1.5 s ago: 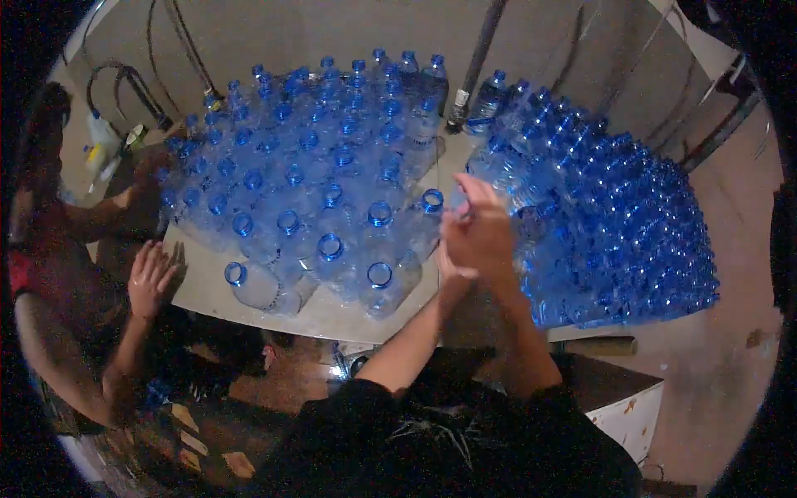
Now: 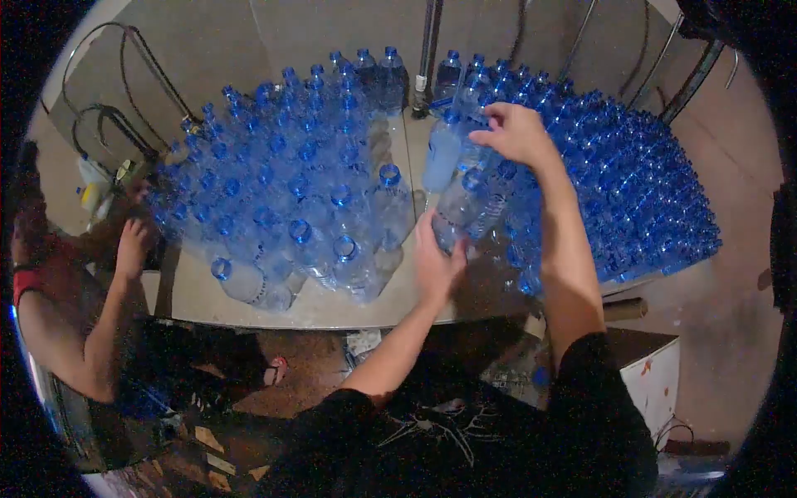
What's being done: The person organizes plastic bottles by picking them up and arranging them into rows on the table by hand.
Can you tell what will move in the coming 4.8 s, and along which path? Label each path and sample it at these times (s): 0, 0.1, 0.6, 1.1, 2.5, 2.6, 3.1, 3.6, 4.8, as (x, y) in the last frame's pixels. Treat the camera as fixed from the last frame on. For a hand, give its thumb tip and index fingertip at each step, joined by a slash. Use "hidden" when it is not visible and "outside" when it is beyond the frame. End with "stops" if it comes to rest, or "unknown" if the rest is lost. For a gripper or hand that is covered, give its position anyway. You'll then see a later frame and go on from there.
clear blue plastic bottle: (458, 209) (448, 199) (439, 189) (440, 191) (438, 152) stops
clear blue plastic bottle: (442, 156) (442, 156) (444, 140) (456, 141) (479, 143) (493, 137) (448, 60) (382, 86) (379, 92)
left hand: (461, 239)/(429, 210) (455, 229)/(422, 205) (449, 214)/(411, 200) (449, 217)/(414, 202) (444, 188)/(416, 165) (443, 190)/(415, 167) (476, 262)/(469, 234) (423, 332)/(425, 298) (443, 275)/(441, 261)
right hand: (471, 141)/(486, 117) (458, 148)/(472, 114) (454, 160)/(458, 125) (455, 165)/(450, 135) (492, 129)/(505, 116) (508, 104)/(521, 99) outside (374, 68)/(394, 55) (456, 80)/(453, 75)

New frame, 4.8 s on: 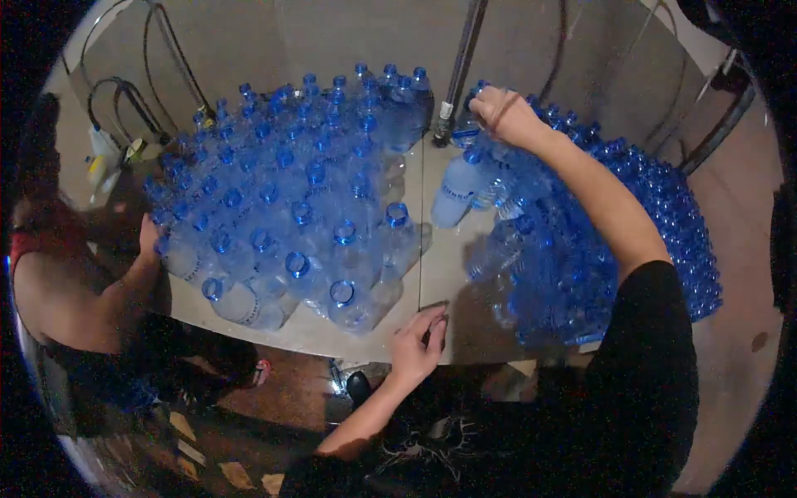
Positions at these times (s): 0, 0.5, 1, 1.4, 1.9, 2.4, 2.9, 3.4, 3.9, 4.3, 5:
clear blue plastic bottle: (458, 189) (458, 189) (458, 189) (458, 189) (458, 189) (460, 181) (462, 173) (491, 201) (507, 190) (499, 118) (420, 117)
clear blue plastic bottle: (396, 242) (396, 242) (396, 242) (396, 242) (396, 242) (423, 250) (430, 230) (456, 182) (453, 185) (457, 193) (457, 193)
left hand: (441, 322)/(441, 308) (440, 313)/(438, 303) (439, 315)/(437, 305) (440, 315)/(437, 308) (435, 318)/(432, 303) (442, 294)/(395, 272) (441, 257)/(402, 233) (462, 212)/(439, 183) (455, 220)/(424, 180) (459, 341)/(456, 307) (327, 397)/(328, 372)
right hand: (485, 116)/(482, 110) (467, 130)/(461, 126) (466, 136)/(458, 129) (459, 134)/(455, 131) (510, 130)/(499, 126) (428, 242)/(439, 214) (463, 180)/(481, 162) (503, 190)/(518, 172) (522, 164)/(537, 153) (525, 24)/(544, 38) (393, 102)/(422, 95)

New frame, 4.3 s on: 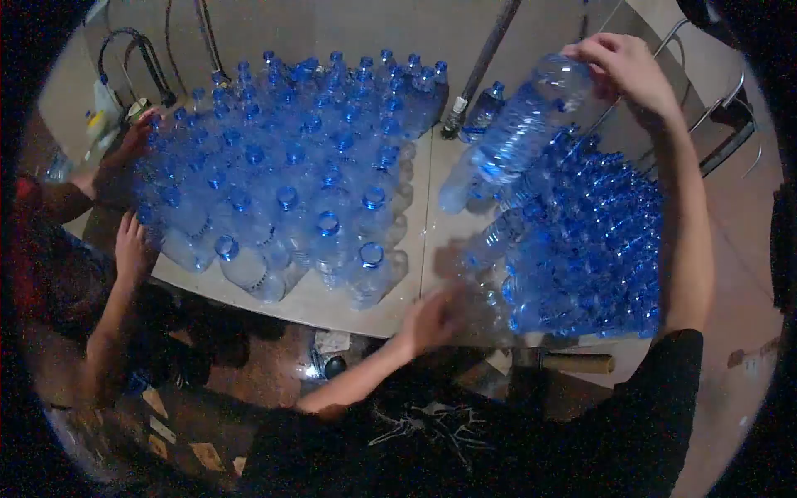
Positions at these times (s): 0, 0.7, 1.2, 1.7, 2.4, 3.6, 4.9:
clear blue plastic bottle: (529, 118) (440, 108) (437, 101) hidden hidden hidden hidden
clear blue plastic bottle: (461, 184) (461, 184) (461, 184) (461, 184) (461, 184) (504, 188) (510, 23)
clear blue plastic bottle: hidden hidden hidden (437, 120) (444, 155) (489, 167) (430, 132)
left hand: (460, 322)/(460, 288) (335, 370)/(338, 344) (321, 369)/(323, 347) (438, 335)/(446, 301) (448, 184)/(419, 151) (480, 195)/(458, 159) (440, 162)/(407, 143)
right hand: (571, 47)/(582, 60) (416, 89)/(444, 87) (431, 80)/(426, 69) (452, 88)/(469, 80) (452, 140)/(459, 129) (525, 182)/(533, 162) outside

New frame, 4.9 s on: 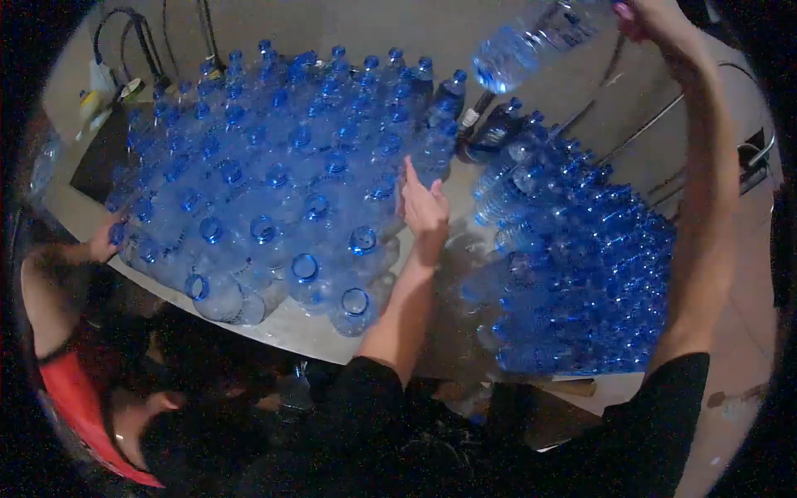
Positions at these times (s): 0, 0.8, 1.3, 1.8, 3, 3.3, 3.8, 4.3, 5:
clear blue plastic bottle: (542, 40) (481, 207) (508, 199) (508, 199) (508, 199) (508, 199) (508, 199) hidden hidden
clear blue plastic bottle: (432, 156) (456, 179) (470, 194) (467, 196) (469, 203) stops
clear blue plastic bottle: hidden hidden hidden hidden hidden (380, 317) (415, 305) (419, 230) (434, 217)
left hand: (441, 184)/(406, 160) (479, 218)/(451, 185) (477, 228)/(452, 194) (464, 232)/(448, 200) (471, 248)/(450, 214) (385, 386)/(379, 374) (406, 324)/(387, 286) (416, 261)/(392, 225) (428, 245)/(399, 222)
right hand: outside/(608, 8) (499, 190)/(513, 182) (562, 246)/(566, 227) (551, 370)/(564, 354) (462, 334)/(490, 320) (411, 362)/(461, 321) (402, 327)/(439, 294) (479, 320)/(527, 319) (461, 308)/(515, 295)

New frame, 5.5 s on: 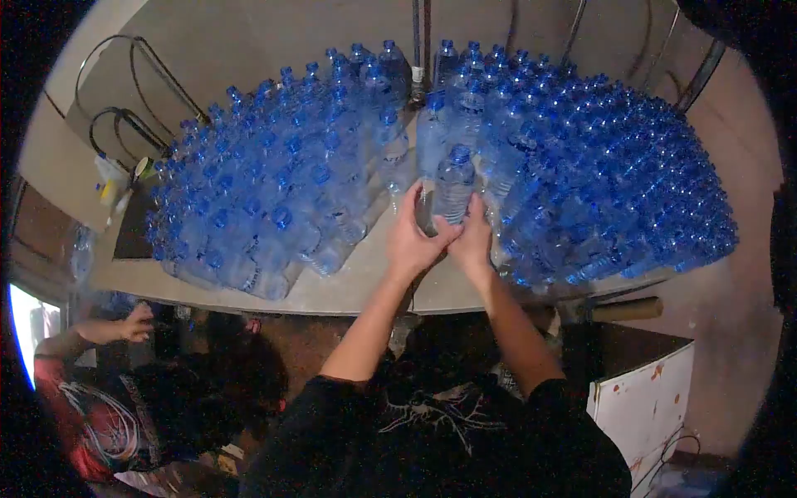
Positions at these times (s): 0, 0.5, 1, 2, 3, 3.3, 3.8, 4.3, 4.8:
clear blue plastic bottle: (432, 137) (432, 137) (432, 137) (432, 137) (432, 137) (432, 137) (432, 137) (432, 137) (481, 166)
clear blue plastic bottle: (455, 186) (411, 186) (407, 175) (400, 173) (402, 173) (400, 169) (402, 169) (399, 171) (425, 146)
left hand: (452, 222)/(420, 186) (424, 213)/(387, 185) (420, 203)/(380, 182) (415, 197)/(381, 177) (416, 195)/(385, 175) (414, 195)/(383, 172) (417, 196)/(380, 178) (412, 198)/(380, 178) (435, 176)/(405, 155)
right hand: (444, 223)/(468, 193) (435, 176)/(462, 141) (428, 178)/(450, 148) (437, 15)/(428, 8) (444, 98)/(443, 99) (433, 100)/(439, 99) (432, 90)/(434, 89) (440, 172)/(462, 141) (453, 188)/(491, 179)

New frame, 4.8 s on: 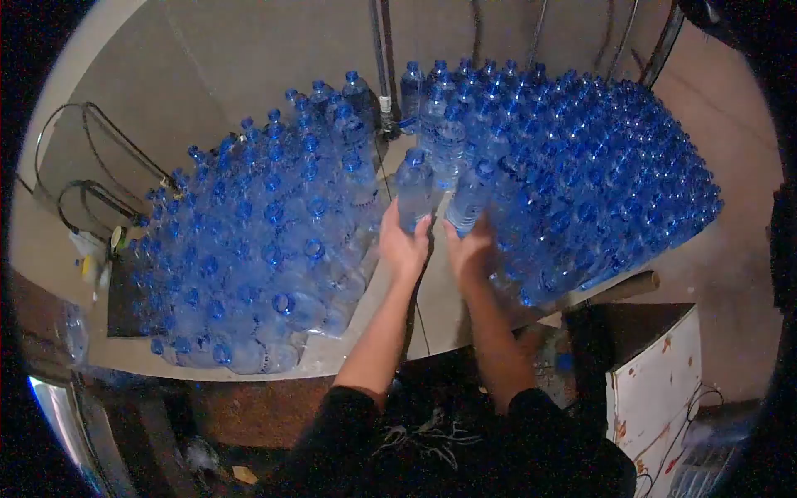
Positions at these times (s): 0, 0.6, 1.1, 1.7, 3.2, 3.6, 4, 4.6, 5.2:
clear blue plastic bottle: (413, 189) (416, 177) (418, 172) (421, 165) (472, 227) (477, 228) (474, 237) (305, 136) (125, 214)
clear blue plastic bottle: hidden hidden hidden (392, 218) (417, 169) (415, 177) (416, 179) hidden hidden
left hand: (428, 218)/(392, 200) (429, 209)/(398, 186) (434, 245)/(411, 225) (412, 258)/(374, 237) (429, 196)/(392, 171) (431, 208)/(397, 184) (421, 220)/(386, 199) (176, 414)/(173, 407) (144, 359)/(144, 358)
right hand: (446, 225)/(483, 208) (445, 220)/(452, 209) (343, 178)/(350, 141) (421, 201)/(437, 185) (457, 250)/(487, 228) (487, 257)/(523, 218) (470, 213)/(487, 185) (262, 2)/outside (104, 194)/(113, 186)

